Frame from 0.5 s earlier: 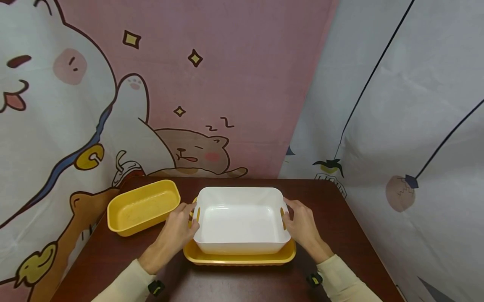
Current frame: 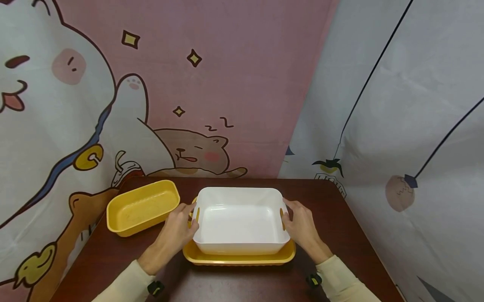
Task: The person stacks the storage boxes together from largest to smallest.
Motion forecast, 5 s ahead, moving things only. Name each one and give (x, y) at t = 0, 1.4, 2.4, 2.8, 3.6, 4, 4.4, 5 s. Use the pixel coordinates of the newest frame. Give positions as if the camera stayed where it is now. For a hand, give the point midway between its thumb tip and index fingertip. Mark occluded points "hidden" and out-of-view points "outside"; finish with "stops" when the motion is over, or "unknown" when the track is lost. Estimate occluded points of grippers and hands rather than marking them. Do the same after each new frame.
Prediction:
left hand: (201, 214) (202, 211) (172, 204) (159, 204) (127, 207) (116, 210) (110, 212) (113, 213)
right hand: (289, 206) (288, 206) (252, 184) (233, 182) (200, 180) (185, 182) (177, 186) (175, 193)

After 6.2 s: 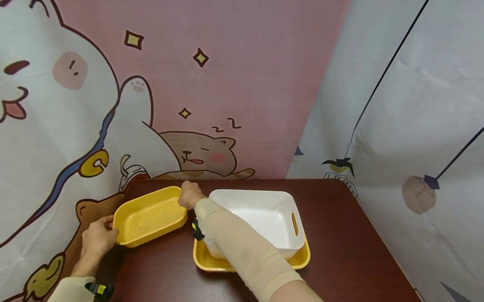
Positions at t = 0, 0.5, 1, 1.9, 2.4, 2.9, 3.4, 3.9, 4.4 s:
small yellow storage box: (150, 216) (148, 213) (148, 210) (149, 204) (155, 199) (164, 196) (174, 195) (184, 195) (198, 197)
left hand: (116, 223) (113, 222) (111, 218) (110, 209) (115, 203) (123, 198) (134, 195) (145, 194) (160, 194)
right hand: (187, 200) (185, 197) (184, 192) (187, 186) (194, 181) (204, 178) (215, 176) (226, 178) (240, 180)

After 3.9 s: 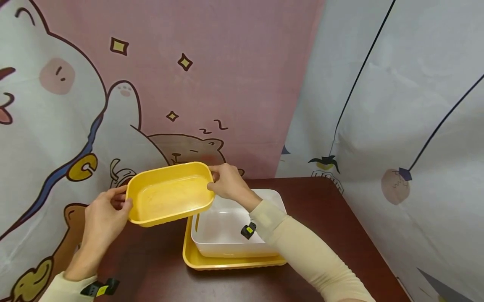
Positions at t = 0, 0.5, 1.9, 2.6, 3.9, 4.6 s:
small yellow storage box: (170, 194) (184, 194) (213, 198) (225, 200) (236, 206) (238, 209)
left hand: (133, 195) (147, 194) (178, 194) (191, 196) (205, 199) (207, 203)
right hand: (213, 177) (226, 178) (252, 185) (263, 189) (274, 196) (275, 200)

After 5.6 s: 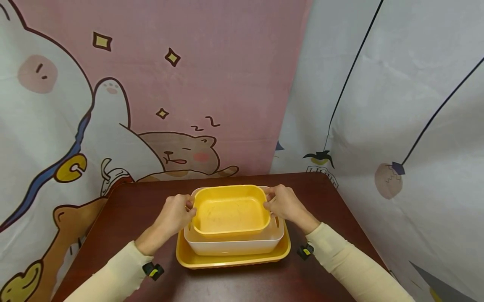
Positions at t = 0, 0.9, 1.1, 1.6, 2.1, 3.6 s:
left hand: (201, 208) (202, 215) (204, 216) (206, 217) (209, 215) (212, 215)
right hand: (268, 201) (267, 206) (268, 209) (267, 210) stops

